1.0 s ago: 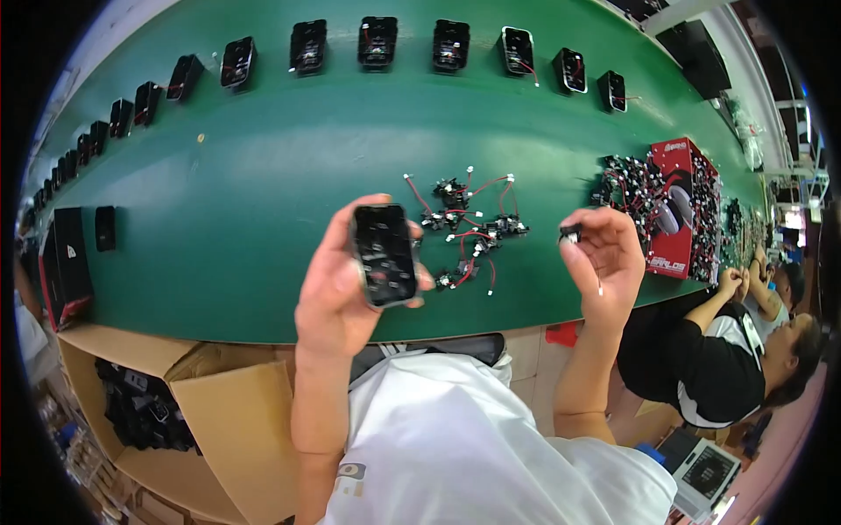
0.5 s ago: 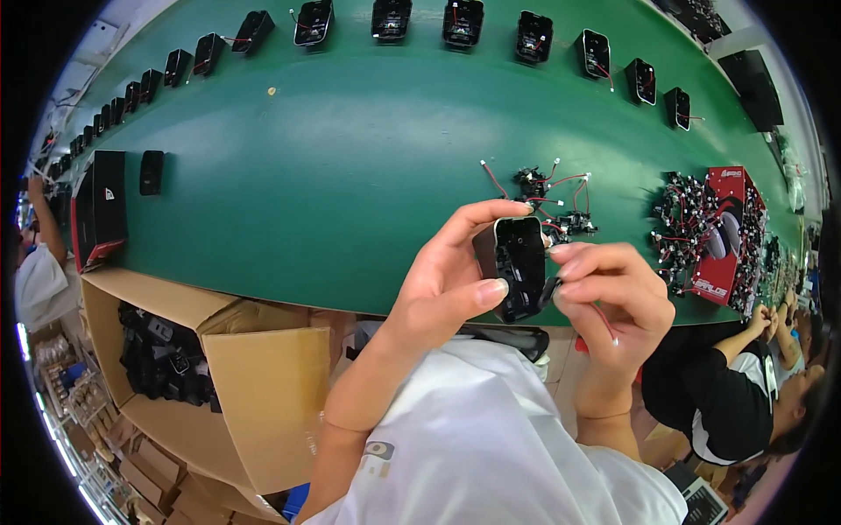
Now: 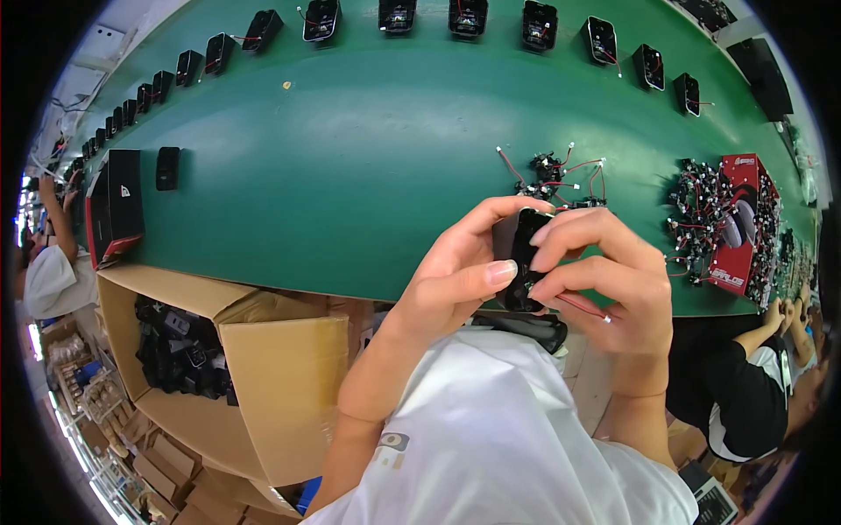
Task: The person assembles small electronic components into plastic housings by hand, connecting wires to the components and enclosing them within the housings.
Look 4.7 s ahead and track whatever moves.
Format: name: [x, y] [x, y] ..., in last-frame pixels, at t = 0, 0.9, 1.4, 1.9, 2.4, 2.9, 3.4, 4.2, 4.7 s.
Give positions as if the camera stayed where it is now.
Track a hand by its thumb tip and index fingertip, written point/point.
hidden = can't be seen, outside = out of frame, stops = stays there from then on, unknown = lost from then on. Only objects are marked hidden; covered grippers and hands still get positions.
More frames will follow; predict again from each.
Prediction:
black plastic housing: [520, 259] [505, 248] [511, 252] [510, 259] [515, 259] [502, 251] [532, 275] [696, 96] [700, 105]
small component with red wire: [536, 287] [515, 271] [516, 278] [518, 281] [508, 276] [512, 270] hidden hidden hidden
left hand: [507, 267]/[540, 204] [499, 270]/[511, 185] [503, 278]/[521, 197] [512, 281]/[523, 201] [495, 274]/[521, 198] [494, 274]/[510, 188] [530, 245]/[547, 206] [197, 165]/[162, 161] [188, 170]/[153, 177]
right hand: [542, 308]/[546, 289] [544, 281]/[545, 276] [534, 285]/[542, 271] [530, 288]/[541, 273] [524, 280]/[541, 266] [518, 307]/[528, 264] [542, 343]/[527, 276] [696, 122]/[707, 107] [701, 129]/[705, 115]

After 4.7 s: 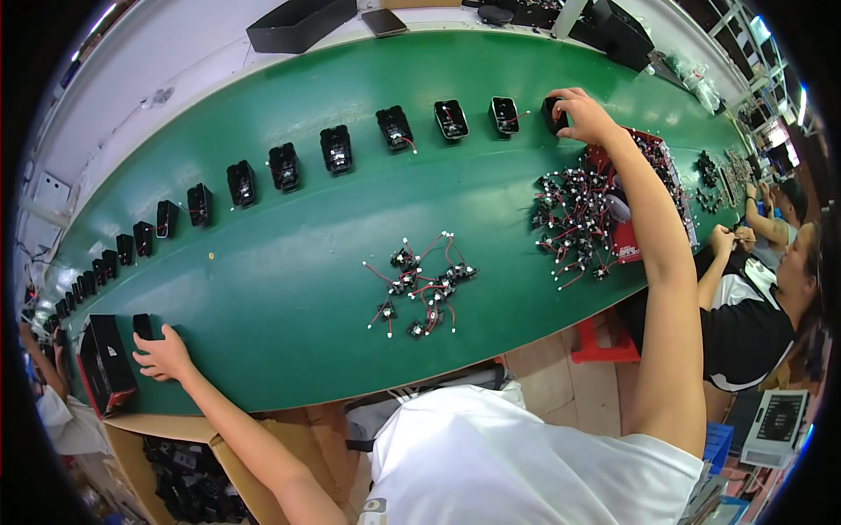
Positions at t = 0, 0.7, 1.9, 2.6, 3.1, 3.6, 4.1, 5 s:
black plastic housing: [142, 327] [151, 317] [397, 343] [376, 341] [390, 333] [402, 311] [588, 96] [584, 112]
small component with red wire: [463, 273] [470, 270] [432, 310] [408, 340] hidden hidden hidden hidden
left hand: [159, 326]/[132, 334] [162, 304]/[146, 306] [415, 349]/[369, 314] [385, 339]/[361, 333] [387, 340]/[375, 299] [396, 343]/[373, 284] [173, 474]/[173, 471] [248, 447]/[212, 448]
right hand: [563, 135]/[561, 120] [485, 270]/[489, 252] [420, 321]/[420, 313] [394, 354]/[390, 347] [406, 348]/[388, 337] [427, 299]/[387, 299] [590, 112]/[588, 100] [585, 120]/[577, 101]

